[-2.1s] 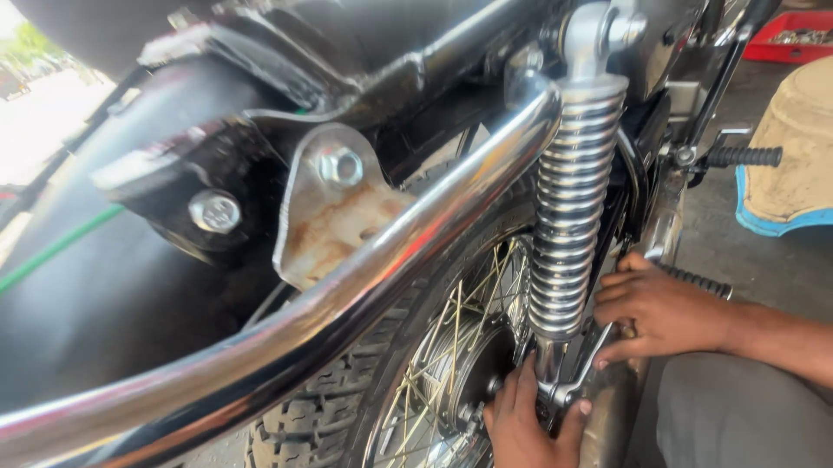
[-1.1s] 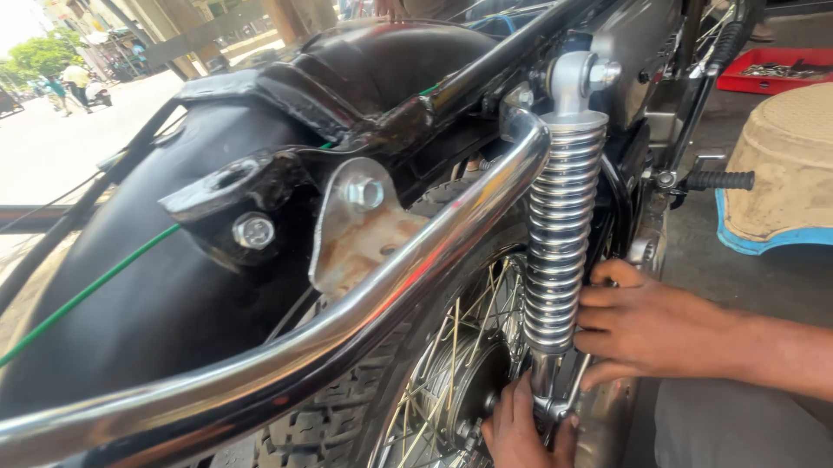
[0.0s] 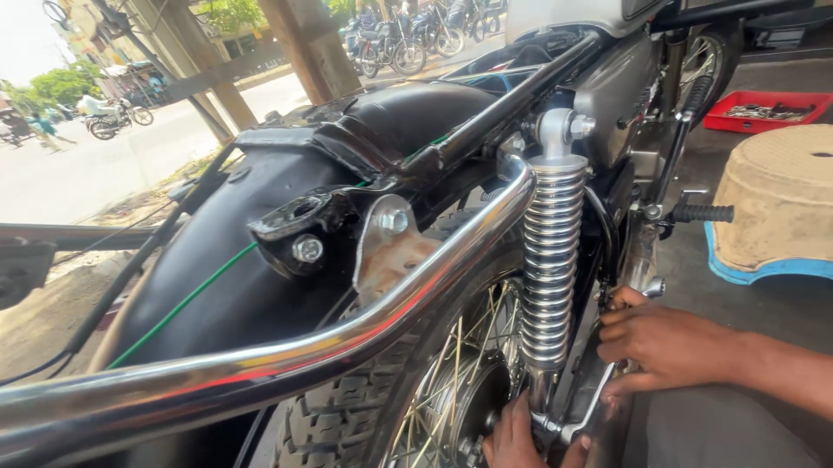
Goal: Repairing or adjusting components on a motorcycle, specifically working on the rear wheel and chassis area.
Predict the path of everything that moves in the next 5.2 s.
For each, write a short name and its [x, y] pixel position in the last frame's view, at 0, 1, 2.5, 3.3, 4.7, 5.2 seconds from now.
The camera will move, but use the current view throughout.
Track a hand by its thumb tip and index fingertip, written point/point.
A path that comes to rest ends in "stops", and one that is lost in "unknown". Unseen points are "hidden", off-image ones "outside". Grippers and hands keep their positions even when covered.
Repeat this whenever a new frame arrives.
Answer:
right hand: [611, 401]/[625, 367] [597, 398]/[612, 366] [604, 398]/[614, 359] [601, 399]/[614, 368] [592, 399]/[603, 365] [604, 400]/[615, 357]

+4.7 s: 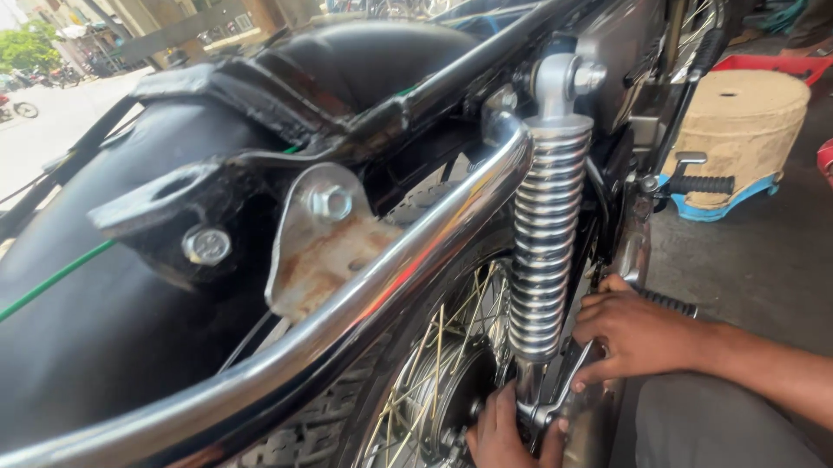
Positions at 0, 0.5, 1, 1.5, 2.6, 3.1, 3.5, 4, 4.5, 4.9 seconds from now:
chrome offset ring spanner: [584, 354] [598, 353] [582, 343] [587, 351] [588, 353] [581, 347] [588, 347] [603, 354] stops
right hand: [580, 395]/[592, 356] [594, 397]/[606, 350] [577, 395]/[567, 341] [582, 397]/[586, 347] [583, 403]/[583, 348] [579, 396]/[573, 345] [582, 399]/[581, 350] [595, 396]/[611, 356] [582, 402]/[585, 346] [586, 402]/[599, 359]

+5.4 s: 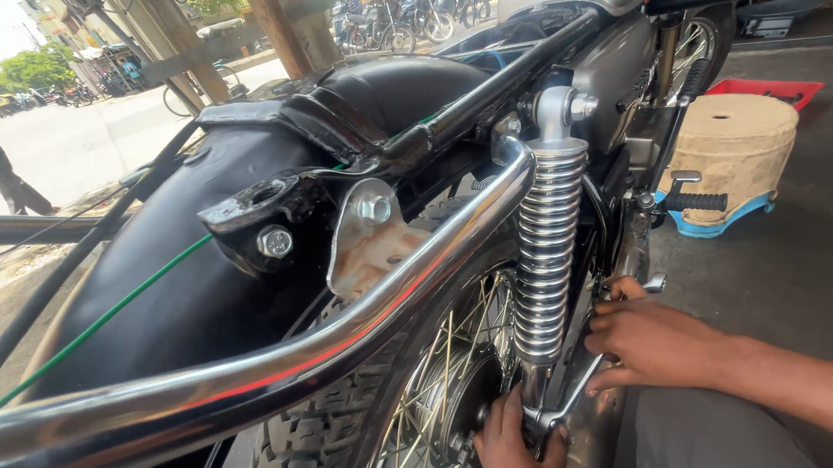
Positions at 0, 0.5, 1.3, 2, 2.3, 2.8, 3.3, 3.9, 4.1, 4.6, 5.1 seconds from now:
chrome offset ring spanner: [599, 360] [598, 354] [587, 348] [581, 350] [580, 349] [593, 350] [584, 363] [596, 358] [584, 358] [585, 351] [598, 353]
left hand: [561, 438]/[516, 382] [566, 438]/[514, 384] [562, 438]/[517, 384] [571, 434]/[516, 384] [559, 435]/[516, 382] [562, 434]/[517, 381] [559, 439]/[518, 380] [562, 435]/[506, 390] [565, 443]/[513, 390] [561, 429]/[521, 385] [569, 423]/[516, 385]
right hand: [593, 397]/[606, 358] [596, 399]/[603, 354] [585, 392]/[589, 347] [589, 394]/[578, 335] [581, 394]/[577, 335] [592, 390]/[601, 350] [585, 401]/[588, 343] [601, 400]/[613, 352] [589, 398]/[590, 346] [592, 389]/[600, 346] [600, 395]/[610, 348]

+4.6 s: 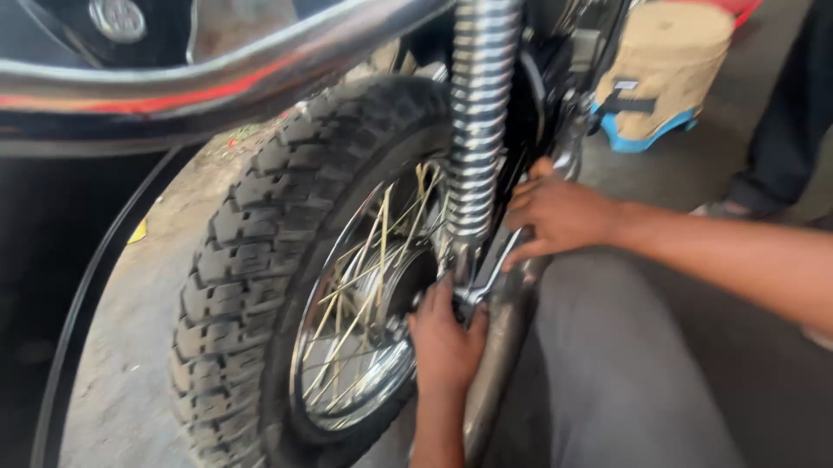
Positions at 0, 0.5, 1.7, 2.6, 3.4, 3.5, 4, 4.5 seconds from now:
right hand: [515, 274]/[527, 237] [522, 277]/[535, 236] [518, 281]/[531, 248] [514, 276]/[512, 232] [527, 200]/[532, 180] [521, 206]/[529, 182] [518, 210]/[527, 187] [530, 220]/[522, 197]

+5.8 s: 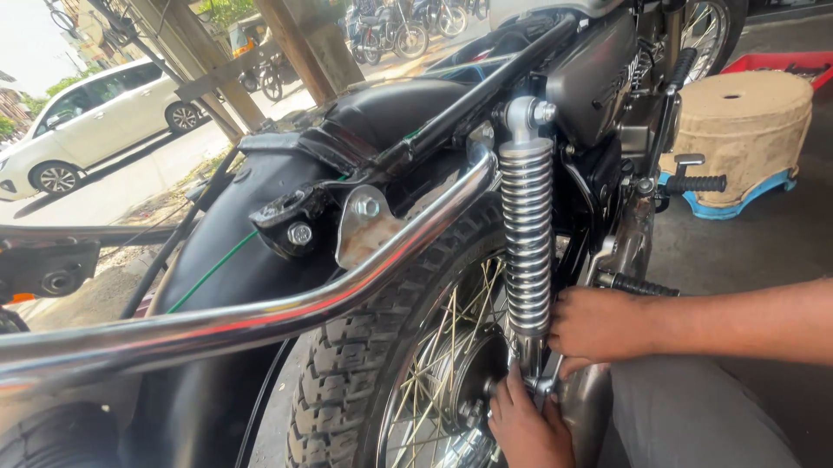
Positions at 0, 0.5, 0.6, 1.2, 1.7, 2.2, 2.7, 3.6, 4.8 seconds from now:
chrome offset ring spanner: [562, 335] [567, 318] [566, 311] [566, 309] [569, 307] [571, 308] [571, 308] [570, 309] hidden
left hand: [556, 400]/[513, 357] [548, 405]/[506, 360] [547, 406]/[506, 361] [574, 351]/[528, 347] [553, 334]/[531, 343] [558, 339]/[531, 341] [560, 343]/[530, 345] [565, 345]/[534, 351] unknown
right hand: [568, 378]/[571, 339] [589, 316]/[591, 282] [587, 302]/[588, 272] [581, 306]/[579, 279] [577, 304]/[579, 276] [563, 317]/[582, 273] [563, 318]/[576, 271] [562, 319]/[582, 272] [709, 383]/[719, 367]

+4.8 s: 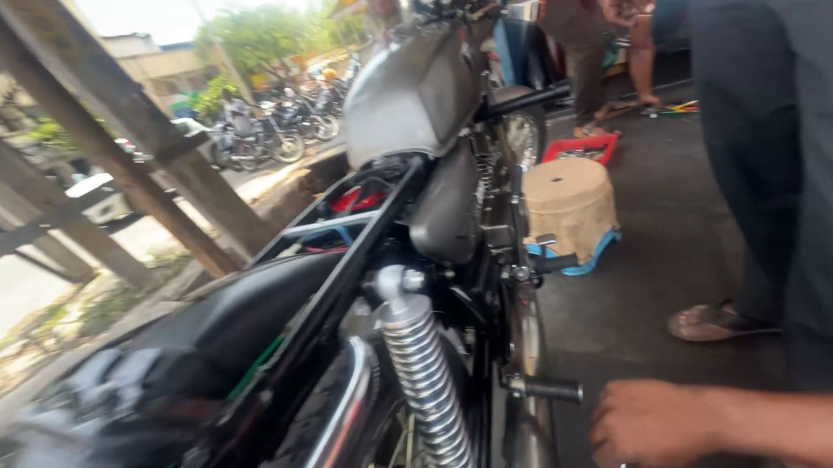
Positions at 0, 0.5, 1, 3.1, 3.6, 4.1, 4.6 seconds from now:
chrome offset ring spanner: hidden hidden hidden [514, 270] [470, 245] [472, 245] [494, 250]

